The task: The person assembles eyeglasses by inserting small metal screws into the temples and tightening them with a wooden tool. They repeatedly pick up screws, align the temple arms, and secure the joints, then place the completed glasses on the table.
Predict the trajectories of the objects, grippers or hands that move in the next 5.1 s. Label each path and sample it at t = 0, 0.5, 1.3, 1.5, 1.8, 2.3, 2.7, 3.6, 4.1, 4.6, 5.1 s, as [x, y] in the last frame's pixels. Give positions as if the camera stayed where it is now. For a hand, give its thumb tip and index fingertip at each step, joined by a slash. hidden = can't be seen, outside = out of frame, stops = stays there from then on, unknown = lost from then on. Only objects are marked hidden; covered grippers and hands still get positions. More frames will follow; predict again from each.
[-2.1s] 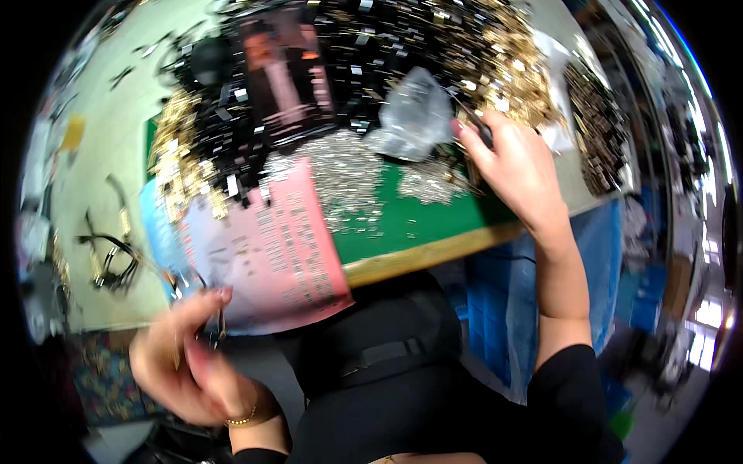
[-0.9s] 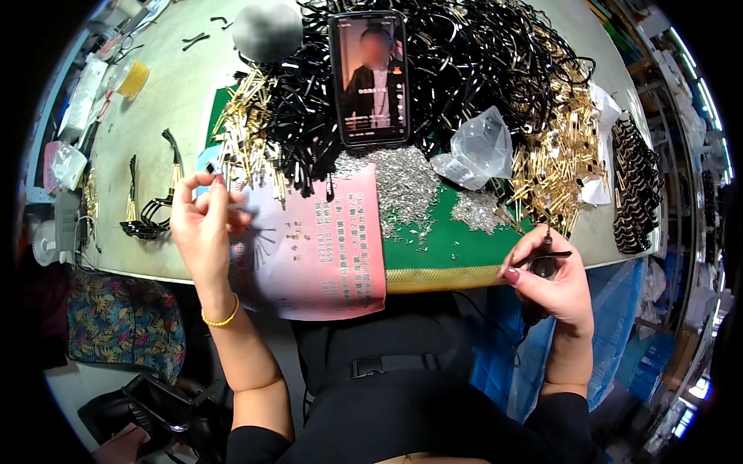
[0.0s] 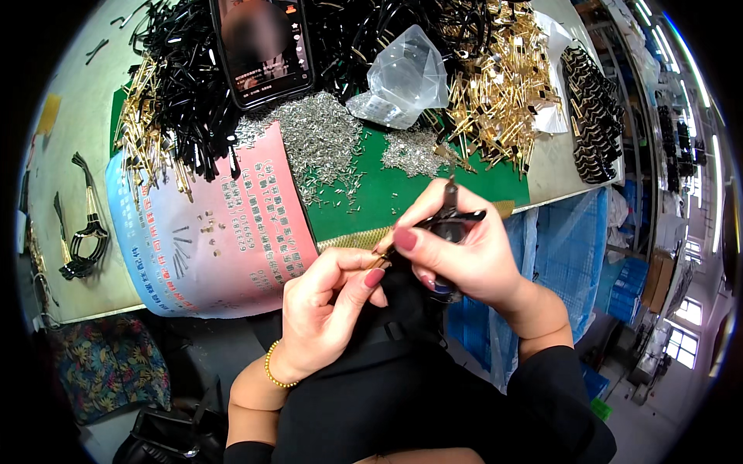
black electric screwdriver: [447, 234] [456, 248] hidden hidden hidden [408, 245] [453, 285] [375, 140] [502, 221] [484, 202] [470, 211]
black curved temple arm: [447, 219] [456, 246] [357, 177] [348, 179] [336, 176] [345, 167] [364, 177] [88, 144] [143, 182] [253, 239] [383, 293]
black curved temple arm: hidden hidden hidden hidden hidden hidden hidden hidden [444, 215] [455, 199] [451, 207]
gold metal temple piece: [378, 261] [393, 273] [349, 237] [339, 238] [328, 236] [324, 223] [339, 226] [100, 174] hidden hidden hidden
gold metal temple piece: hidden hidden hidden hidden hidden hidden hidden hidden [166, 208] [407, 243] [397, 241]
left hand: [373, 275]/[376, 258] [391, 277]/[391, 271] [353, 248]/[346, 234] [344, 245]/[339, 234] [333, 243]/[328, 234] [329, 235]/[333, 220] [334, 236]/[331, 210] [111, 164]/[112, 180] [150, 206]/[143, 204] [380, 263]/[379, 250] [389, 269]/[390, 243]
right hand: [399, 234]/[399, 230] [408, 261]/[401, 254] [439, 236]/[414, 209] [439, 235]/[405, 208] [441, 234]/[406, 206] [392, 249]/[361, 218] [393, 245]/[371, 226] [228, 147]/[213, 139] [448, 259]/[432, 202] [440, 202]/[453, 196] [422, 210]/[449, 199]

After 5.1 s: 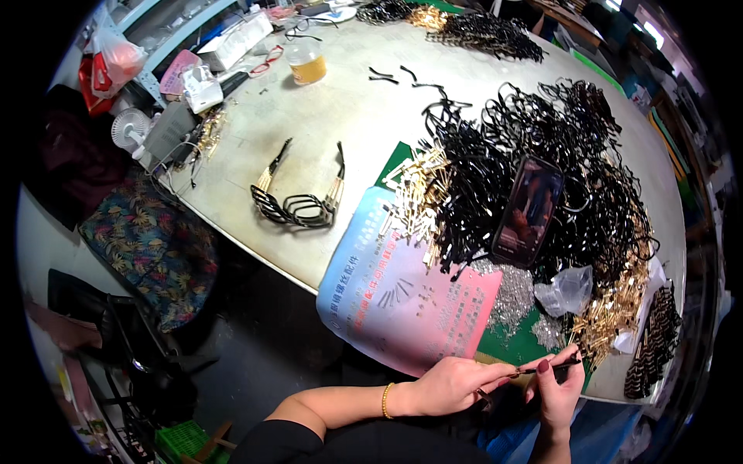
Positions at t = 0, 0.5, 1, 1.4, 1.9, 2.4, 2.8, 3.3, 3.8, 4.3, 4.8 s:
black electric screwdriver: [561, 372] [547, 371] [541, 377] [535, 383] [528, 390] [532, 388] [624, 294] [543, 362] [528, 362] [515, 362] [503, 361]
black eyeglass front frame: hidden hidden hidden hidden hidden hidden hidden [528, 332] [469, 340] [465, 339] [443, 372]
black curved temple arm: [485, 398] [455, 387] [418, 371] [422, 375] [434, 375] [469, 407] [385, 311] [370, 350] [411, 365] [410, 254] [440, 278]
black curved temple arm: [553, 367] [499, 335] [483, 316] [497, 314] [508, 313] [522, 331] [431, 232] [356, 265] [463, 269] [420, 238] [453, 274]
gold metal temple piece: hidden hidden hidden hidden [453, 365] [464, 381] [439, 361] [399, 327] [412, 307] [424, 290] [431, 313]
gold metal temple piece: [514, 372] [493, 358] [471, 342] [478, 342] [485, 339] [491, 346] [427, 271] [399, 289] [463, 302] [449, 271] [462, 310]
left hand: [499, 386]/[510, 371] [478, 362]/[484, 354] [474, 347]/[474, 344] [478, 348]/[483, 341] [482, 349]/[489, 338] [477, 351]/[498, 336] [429, 284]/[435, 271] [419, 299]/[427, 275] [461, 313]/[470, 304] [455, 278]/[460, 269] [459, 315]/[463, 309]
right hand: [540, 361]/[553, 363] [535, 377]/[548, 355] [530, 384]/[522, 358] [528, 382]/[521, 355] [517, 369]/[504, 343] [517, 377]/[517, 352] [611, 291]/[614, 294] [547, 336]/[539, 344] [518, 364]/[513, 338] [522, 367]/[508, 333] [499, 375]/[478, 343]

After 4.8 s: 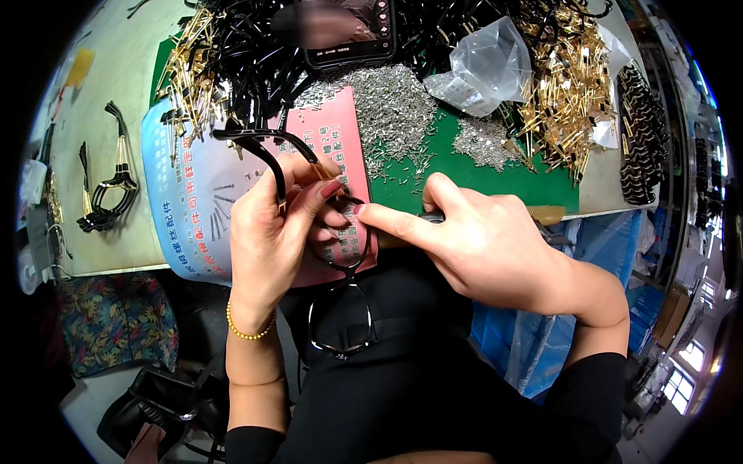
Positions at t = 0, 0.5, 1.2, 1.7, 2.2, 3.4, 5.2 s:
black electric screwdriver: [433, 218] [468, 219] [456, 216] [451, 206] [440, 188] [502, 241] [520, 224]
black eyeglass front frame: [347, 276] [346, 276] [346, 276] [344, 277] [320, 183] [317, 150] [322, 153]
black curved temple arm: [262, 154] [278, 179] [281, 167] [300, 164] [240, 103] [281, 319] [272, 313]
black curved temple arm: [279, 136] [281, 169] [278, 154] [300, 150] [266, 55] [181, 70] [195, 91]
gold metal temple piece: [281, 206] [294, 212] hidden hidden [243, 132] [327, 258] [319, 258]
gold metal temple piece: [325, 175] [333, 184] [328, 178] [331, 178] [297, 84] [265, 61] [280, 71]
left hand: [323, 185]/[326, 172] [323, 193]/[331, 184] [327, 186]/[328, 179] [330, 189]/[325, 176] [258, 92]/[261, 65] [340, 254]/[326, 251] [327, 237]/[323, 227]
right hand: [439, 238]/[375, 211] [433, 234]/[373, 212] [422, 226]/[364, 201] [391, 223]/[368, 180] [469, 201]/[436, 172] [432, 254]/[369, 222] [417, 235]/[396, 204]

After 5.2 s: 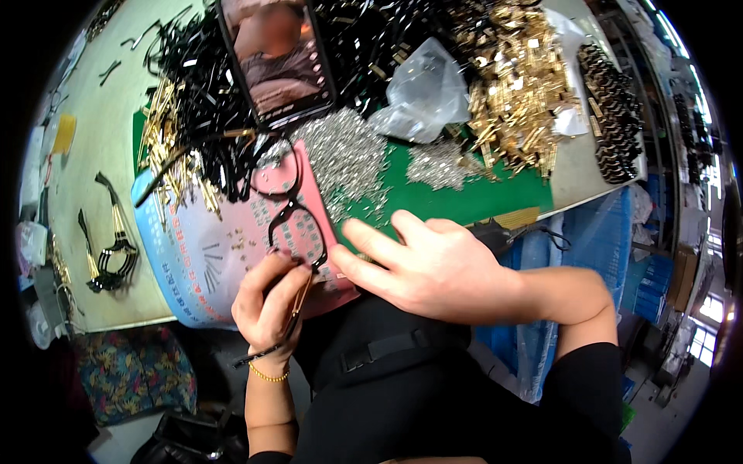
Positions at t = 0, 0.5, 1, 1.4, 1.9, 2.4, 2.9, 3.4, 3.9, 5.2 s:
black electric screwdriver: [482, 239] [508, 180] [526, 130] [536, 99] [457, 263] [449, 285] [446, 304] [472, 234] hidden [459, 270]
black eyeglass front frame: [290, 202] [125, 279] [116, 259] stops
black curved temple arm: [267, 350] [133, 326] hidden hidden hidden hidden hidden hidden hidden hidden
black curved temple arm: [168, 166] [92, 206] [100, 188] hidden hidden hidden hidden hidden hidden hidden
black curved temple arm: hidden hidden hidden [506, 110] [417, 265] [402, 283] [415, 293] [371, 262] [380, 192] [367, 180]
gold metal temple piece: hidden hidden hidden [152, 187] [378, 276] [375, 288] [390, 299] [388, 271] [387, 244] [357, 236]
left hand: [307, 277]/[300, 270] [160, 242]/[153, 248] [155, 186]/[145, 191] [143, 197]/[144, 183] [356, 286]/[369, 265] [355, 295]/[370, 281] [376, 309]/[383, 297] [346, 290]/[353, 282] [390, 254]/[393, 245] [363, 247]/[367, 234]
right hand: [383, 266]/[358, 242] [473, 108]/[486, 95] [482, 112]/[498, 105] [509, 103]/[513, 101] [417, 280]/[398, 255] [427, 294]/[386, 280] [448, 308]/[416, 288] [455, 255]/[450, 222] [466, 243]/[438, 218] [418, 266]/[385, 229]

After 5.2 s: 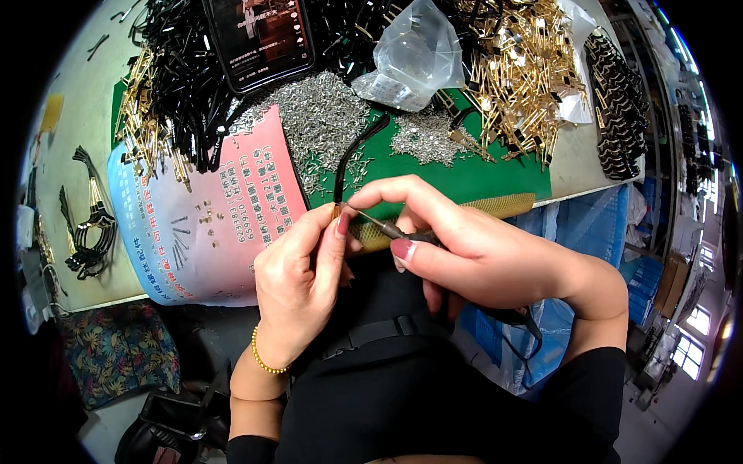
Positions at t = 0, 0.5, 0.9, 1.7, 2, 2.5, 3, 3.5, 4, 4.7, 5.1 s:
black electric screwdriver: [447, 255] [422, 248] [334, 100] [494, 192] [507, 203] [460, 220] [449, 227] [441, 232] [433, 237] [426, 248] [530, 25]
black curved temple arm: [351, 151] [380, 169] [123, 176] [141, 235] [257, 304] [382, 329] [360, 307] [359, 284] [381, 250] [412, 271] [177, 233]
black curved temple arm: hidden hidden hidden [471, 193] [461, 214] [441, 189] [342, 217] [345, 190] [357, 175] [387, 178] [142, 163]
gold metal temple piece: [337, 211] [349, 220] hidden hidden hidden hidden hidden [320, 294] [329, 273] hidden hidden
gold metal temple piece: hidden hidden hidden [194, 197] [260, 228] [380, 256] [336, 245] [337, 234] [342, 224] [358, 223] [180, 194]
left hand: [342, 224]/[347, 210] [336, 228]/[329, 201] [120, 186]/[121, 175] [172, 198]/[173, 180] [269, 231]/[250, 204] [379, 269]/[378, 257] [342, 250]/[341, 242] [343, 243]/[346, 222] [343, 239]/[349, 214] [345, 237]/[348, 212] [186, 201]/[184, 171]
right hand: [401, 248]/[366, 205] [394, 264]/[378, 199] [237, 138]/[220, 121] [470, 194]/[473, 188] [449, 215]/[460, 199] [395, 220]/[424, 207] [456, 233]/[435, 204] [456, 230]/[420, 204] [435, 244]/[396, 212] [413, 270]/[395, 209] [491, 20]/[507, 35]

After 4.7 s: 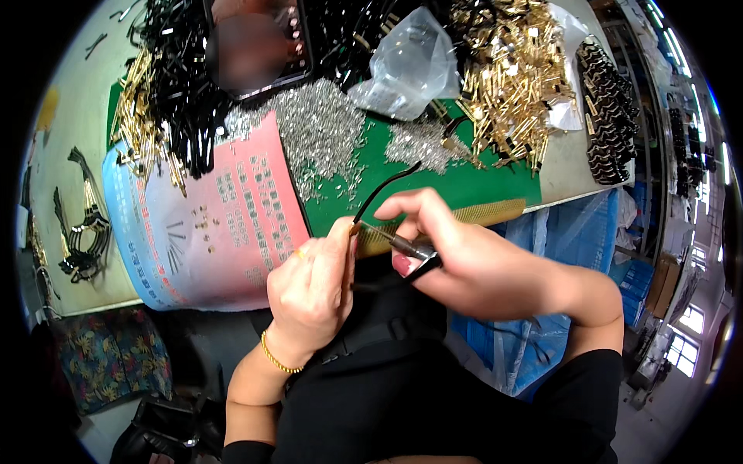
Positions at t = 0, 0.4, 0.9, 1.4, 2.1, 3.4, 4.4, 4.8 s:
black electric screwdriver: [420, 253] [522, 37] [549, 60] [407, 231] [422, 199] [366, 213] [373, 181] [425, 210]
black eyeglass front frame: hidden hidden [521, 17] [293, 250] [279, 244] [307, 289] [265, 221] [250, 210]
black curved temple arm: [406, 276] [174, 238] [161, 275] [226, 184] [155, 187] [280, 244] [163, 250] [122, 251]
black curved temple arm: [382, 186] [141, 167] [118, 176] [245, 134] [117, 200] [314, 182] [189, 98] [156, 90]
gold metal temple piece: hidden hidden hidden hidden [182, 232] hidden hidden [176, 263]
gold metal temple piece: [353, 230] [178, 199] [167, 208] [255, 192] [191, 186] hidden [233, 126] [220, 114]
left hand: [341, 243]/[344, 218] [184, 205]/[181, 176] [174, 223]/[183, 192] [251, 211]/[259, 187] [197, 191]/[198, 167] [273, 223]/[276, 198] [216, 153]/[217, 114] [142, 252]/[145, 219]
right hand: [408, 275]/[389, 216] [485, 32]/[500, 46] [501, 41]/[515, 56] [405, 246]/[391, 219] [419, 220]/[366, 190] [373, 229]/[308, 212] [388, 203]/[356, 173] [420, 230]/[369, 200]

